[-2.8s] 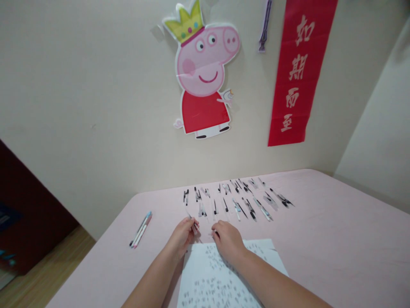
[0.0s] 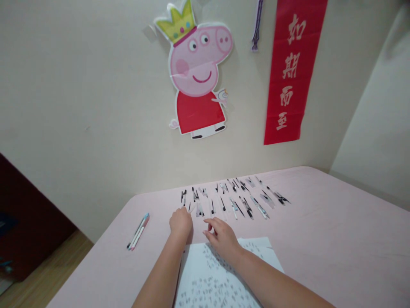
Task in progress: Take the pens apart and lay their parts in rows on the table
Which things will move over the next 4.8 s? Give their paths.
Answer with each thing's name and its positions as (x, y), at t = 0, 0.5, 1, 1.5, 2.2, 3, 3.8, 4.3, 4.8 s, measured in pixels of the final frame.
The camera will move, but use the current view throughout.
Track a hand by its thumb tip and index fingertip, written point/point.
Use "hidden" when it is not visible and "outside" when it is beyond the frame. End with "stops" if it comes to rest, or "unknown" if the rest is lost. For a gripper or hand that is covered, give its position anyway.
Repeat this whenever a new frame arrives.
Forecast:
pink and white pen: (138, 235) (138, 235) (138, 235) (138, 235) (138, 235) (138, 235) (145, 226) (149, 221) (169, 212)
left hand: (188, 214)/(185, 214) (180, 212)/(179, 216) (178, 223)/(177, 220) (180, 231)/(183, 217) (183, 227)/(186, 216) (175, 219)/(174, 224) (142, 227)/(142, 225) (143, 228)/(144, 227) (169, 215)/(170, 216)
right hand: (207, 232)/(203, 223) (207, 232)/(203, 223) (207, 230)/(204, 222) (208, 229)/(203, 222) (207, 230)/(203, 225) (208, 237)/(203, 236) (208, 238)/(203, 239) (208, 238)/(203, 239) (208, 236)/(203, 235)

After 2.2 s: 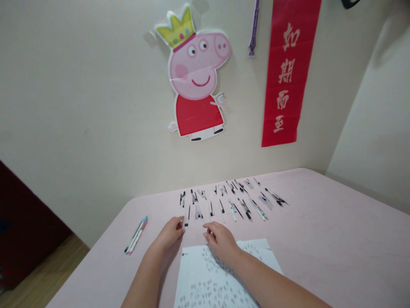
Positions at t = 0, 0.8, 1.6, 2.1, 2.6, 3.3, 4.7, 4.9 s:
pink and white pen: (137, 239) (137, 239) (144, 230) (148, 224) (168, 215) (209, 227) stops
left hand: (182, 230)/(185, 218) (174, 221)/(173, 227) (140, 230)/(140, 229) (141, 231)/(142, 230) (167, 218)/(169, 219) (213, 235)/(207, 232) (206, 229)/(204, 235) (205, 229)/(206, 234)
right hand: (207, 233)/(202, 227) (207, 239)/(202, 239) (208, 241)/(203, 242) (208, 241)/(203, 242) (207, 239)/(202, 238) (211, 218)/(211, 223) (214, 216)/(211, 217) (214, 216)/(212, 217)

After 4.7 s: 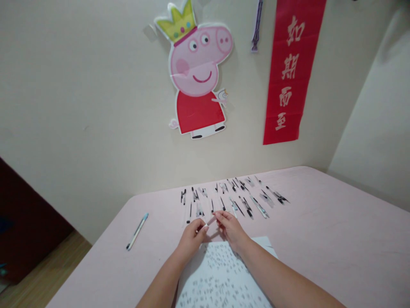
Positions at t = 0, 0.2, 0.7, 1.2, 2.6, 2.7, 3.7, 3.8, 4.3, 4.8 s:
pink and white pen: (209, 222) (209, 222) (210, 223) (210, 223) (213, 218) (213, 217) (207, 221) (207, 222) (210, 220) (205, 230)
left hand: (207, 227)/(206, 232) (206, 226)/(207, 231) (206, 227)/(205, 230) (206, 228)/(205, 230) (201, 225)/(202, 230) (200, 225)/(201, 229) (200, 227)/(199, 229) (201, 228)/(201, 229) (196, 222)/(196, 221) (208, 221)/(208, 224)

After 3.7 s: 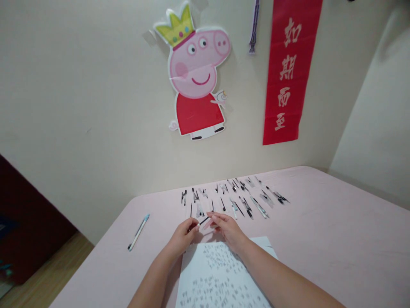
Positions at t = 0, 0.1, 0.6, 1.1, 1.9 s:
pink and white pen: (206, 222) (206, 222) (209, 220) (204, 230) (172, 201)
left hand: (199, 227)/(199, 229) (201, 228)/(201, 229) (195, 223)/(196, 222) (207, 222)/(208, 224) (176, 200)/(176, 203)
right hand: (212, 216)/(208, 216) (211, 217)/(207, 216) (220, 209)/(217, 210) (211, 219)/(206, 219) (212, 216)/(210, 211)

